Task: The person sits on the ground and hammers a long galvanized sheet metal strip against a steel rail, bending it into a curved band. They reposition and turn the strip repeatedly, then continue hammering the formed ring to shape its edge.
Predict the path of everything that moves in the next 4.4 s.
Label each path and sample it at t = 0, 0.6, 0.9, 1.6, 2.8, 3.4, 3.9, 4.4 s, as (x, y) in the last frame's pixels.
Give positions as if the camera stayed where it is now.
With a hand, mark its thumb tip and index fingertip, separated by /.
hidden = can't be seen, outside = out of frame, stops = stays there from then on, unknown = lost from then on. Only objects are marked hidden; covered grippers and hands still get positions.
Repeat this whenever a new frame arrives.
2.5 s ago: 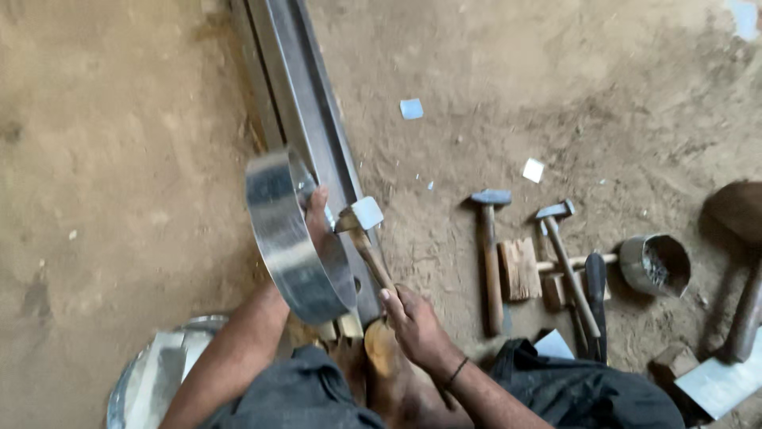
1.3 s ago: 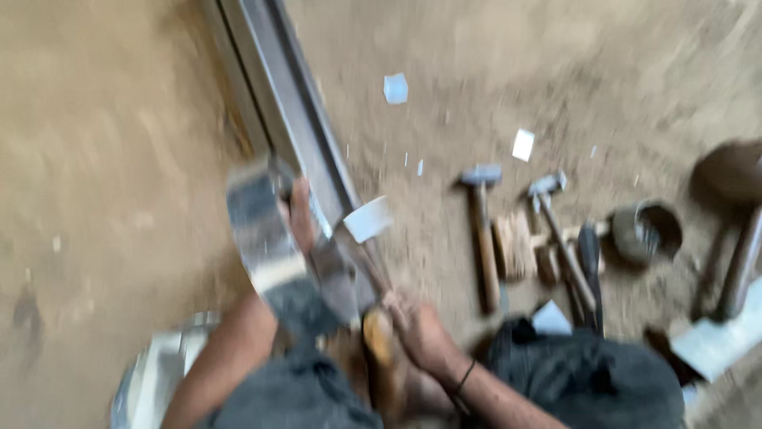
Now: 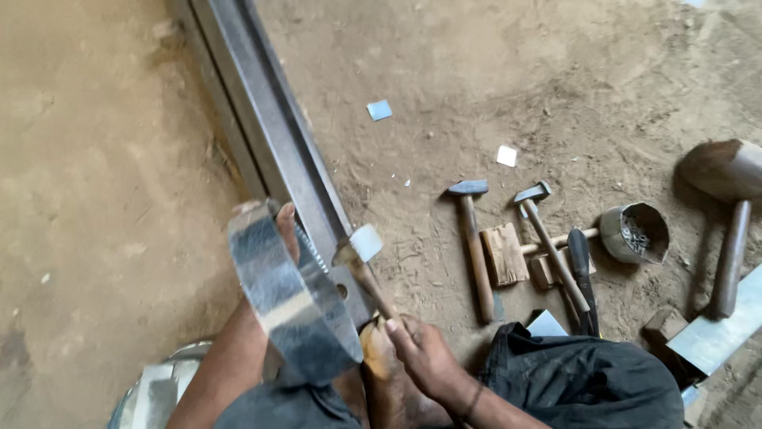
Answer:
galvanized sheet metal ring: (293, 292) (294, 300) (295, 308) (260, 241) (273, 259) (281, 269) (287, 271) (289, 279)
square-faced cross-peen hammer with wooden handle: (373, 286) (372, 304) (371, 314) (380, 264) (394, 245) (372, 262) (383, 284) (396, 272)
left hand: (304, 212)/(282, 207) (298, 227)/(270, 225) (295, 223)/(264, 223) (302, 202)/(281, 207) (300, 206)/(268, 190) (296, 205)/(263, 190) (300, 206)/(280, 201) (302, 211)/(290, 207)
right hand: (397, 334)/(397, 348) (394, 338)/(393, 356) (401, 349)/(401, 366) (382, 298)/(385, 313) (397, 294)/(395, 317) (398, 311)/(398, 337) (401, 314)/(401, 334) (406, 320)/(401, 340)

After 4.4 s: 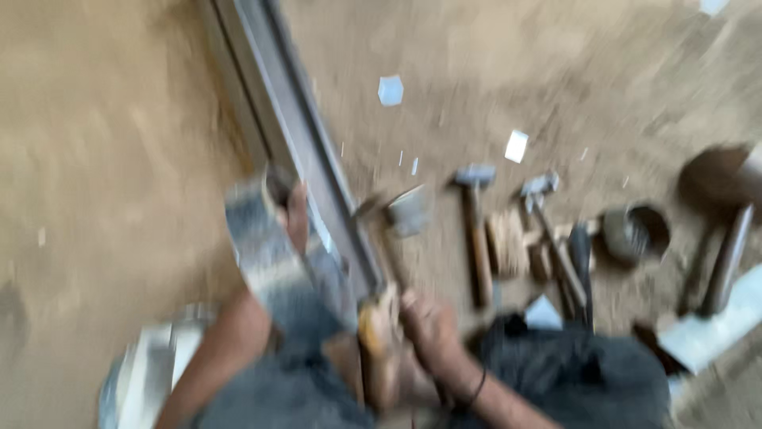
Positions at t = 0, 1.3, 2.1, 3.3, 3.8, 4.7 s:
galvanized sheet metal ring: (288, 256) (297, 278) (257, 212) (275, 232) (274, 234) (280, 255)
square-faced cross-peen hammer with wooden handle: (395, 256) (407, 264) (394, 239) (359, 248) (403, 253) (385, 252)
left hand: (304, 189)/(293, 184) (305, 197)/(287, 197) (297, 181)/(258, 167) (296, 184)/(257, 161) (305, 185)/(286, 174) (298, 187)/(285, 183)
right hand: (404, 303)/(397, 323) (418, 313)/(413, 332) (401, 285)/(398, 305) (381, 288)/(386, 303) (405, 279)/(399, 302) (403, 297)/(401, 322)

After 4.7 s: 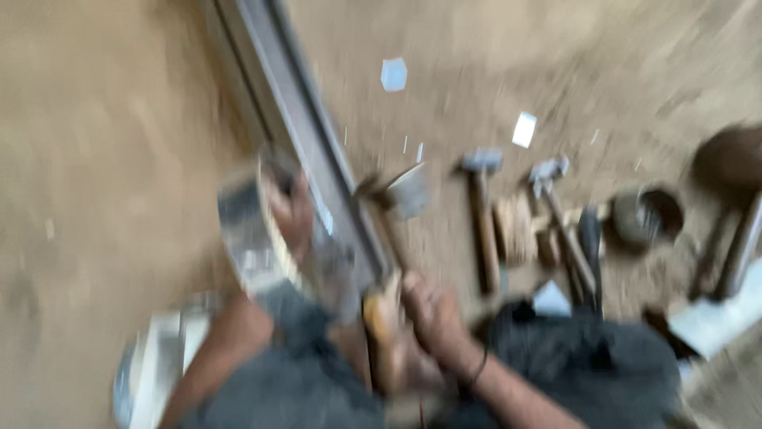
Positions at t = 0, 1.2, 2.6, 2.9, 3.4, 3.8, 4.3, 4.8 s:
galvanized sheet metal ring: (287, 242) (305, 263) (274, 208) (277, 204) (275, 216) (280, 223) (289, 230) (289, 234)
square-faced cross-peen hammer with wooden handle: (392, 238) (390, 248) (391, 243) (361, 230) (401, 211) (412, 236) (375, 226) (409, 252)
left hand: (303, 174)/(290, 169) (304, 176)/(286, 167) (307, 178)/(278, 166) (307, 175)/(287, 157) (307, 176)/(282, 161) (312, 173)/(291, 171) (302, 174)/(273, 156) (308, 174)/(279, 159)
right hand: (410, 283)/(407, 308) (412, 294)/(404, 312) (409, 290)/(409, 309) (376, 264)/(383, 279) (405, 258)/(402, 285) (408, 270)/(402, 292) (397, 278)/(396, 299) (407, 282)/(406, 302)

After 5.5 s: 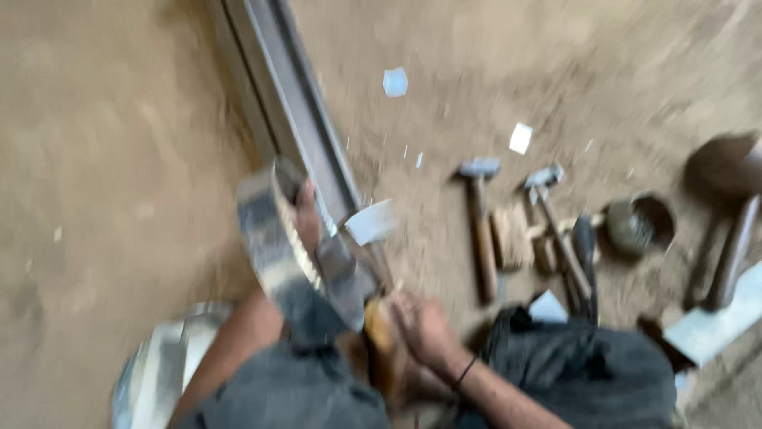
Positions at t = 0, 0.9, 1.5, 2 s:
galvanized sheet metal ring: (300, 250) (303, 257) (310, 287) (274, 200)
square-faced cross-peen hammer with wooden handle: (379, 260) (437, 260) (409, 269) (395, 234)
left hand: (310, 190)/(299, 180) (313, 183)/(311, 186) (318, 219)/(301, 212) (310, 162)/(269, 149)
right hand: (398, 295)/(399, 300) (417, 317)/(419, 302) (413, 309)/(414, 330) (395, 265)/(394, 288)

